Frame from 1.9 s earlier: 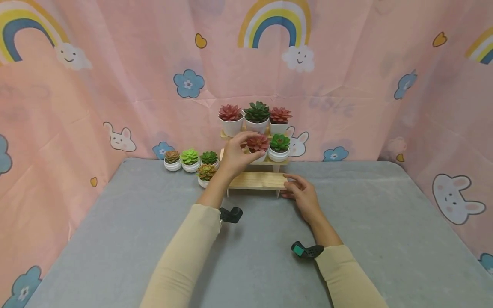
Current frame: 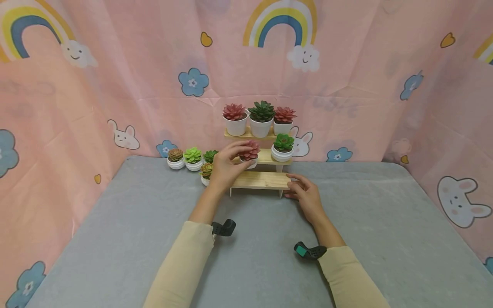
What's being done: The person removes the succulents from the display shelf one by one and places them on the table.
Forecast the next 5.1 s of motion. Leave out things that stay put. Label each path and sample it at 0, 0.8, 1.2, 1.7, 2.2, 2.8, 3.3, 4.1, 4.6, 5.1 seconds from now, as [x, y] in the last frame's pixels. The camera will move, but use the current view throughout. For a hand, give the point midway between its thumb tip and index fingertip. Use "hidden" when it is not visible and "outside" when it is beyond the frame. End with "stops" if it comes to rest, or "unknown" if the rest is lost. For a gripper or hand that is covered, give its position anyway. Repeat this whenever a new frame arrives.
pink succulent in white pot: [250, 154] [210, 151] [194, 152] [190, 160] [191, 168] [192, 173] stops
left hand: [261, 155] [221, 151] [205, 152] [202, 159] [203, 167] [204, 171] [204, 172] [213, 141] [249, 134] [282, 135]

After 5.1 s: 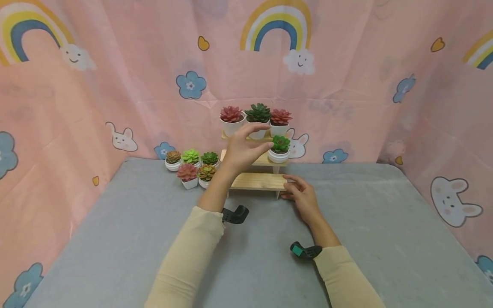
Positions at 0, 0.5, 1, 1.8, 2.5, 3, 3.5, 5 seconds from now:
green succulent in ribbed white pot: [280, 149] [280, 149] [280, 150] [281, 150] [275, 155] [256, 155] [232, 152] [163, 163]
left hand: [277, 136] [291, 140] [294, 147] [294, 153] [287, 157] [269, 157] [244, 149] [176, 159]

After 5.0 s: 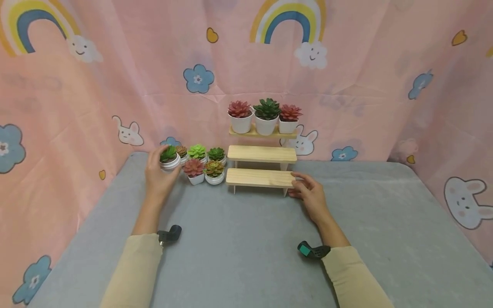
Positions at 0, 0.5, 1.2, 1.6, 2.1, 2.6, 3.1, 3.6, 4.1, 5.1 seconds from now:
green succulent in ribbed white pot: [169, 158] [170, 165] [173, 171] stops
left hand: [182, 155] [182, 162] [187, 166] [187, 168] [186, 168] [188, 155] [202, 133] [227, 117] [245, 111] [257, 115]

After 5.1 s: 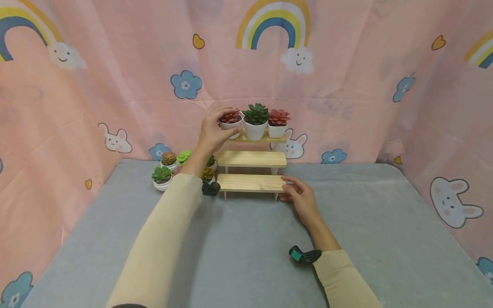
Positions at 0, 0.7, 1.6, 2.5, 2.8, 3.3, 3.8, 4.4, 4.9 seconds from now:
red succulent in round white pot: [230, 123] [224, 129] [205, 157] [197, 185] [199, 190] [202, 195] [201, 196] [208, 201] [208, 201]
left hand: [246, 120] [239, 125] [220, 154] [213, 184] [214, 187] [218, 194] [218, 194] [216, 173] [235, 134]

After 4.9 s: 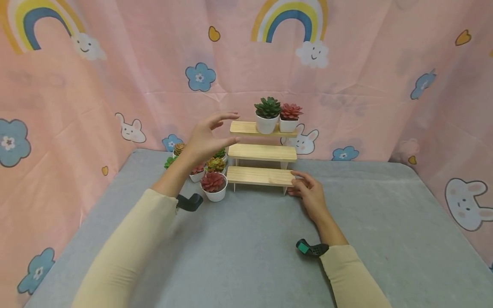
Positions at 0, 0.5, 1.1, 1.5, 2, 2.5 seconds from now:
left hand: [247, 128] [275, 107] [284, 110] [282, 113] [282, 113] [278, 118]

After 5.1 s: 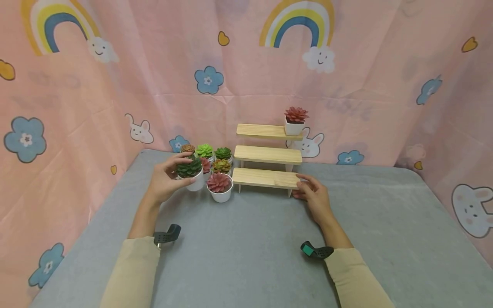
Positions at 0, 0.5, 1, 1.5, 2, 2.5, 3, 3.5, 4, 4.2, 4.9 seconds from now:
dark green succulent in round white pot: [191, 173] [195, 180] stops
left hand: [201, 170] [206, 177] [207, 183] [206, 183] [207, 178] [222, 140] [257, 117] [293, 110] [311, 114] [312, 116] [309, 124]

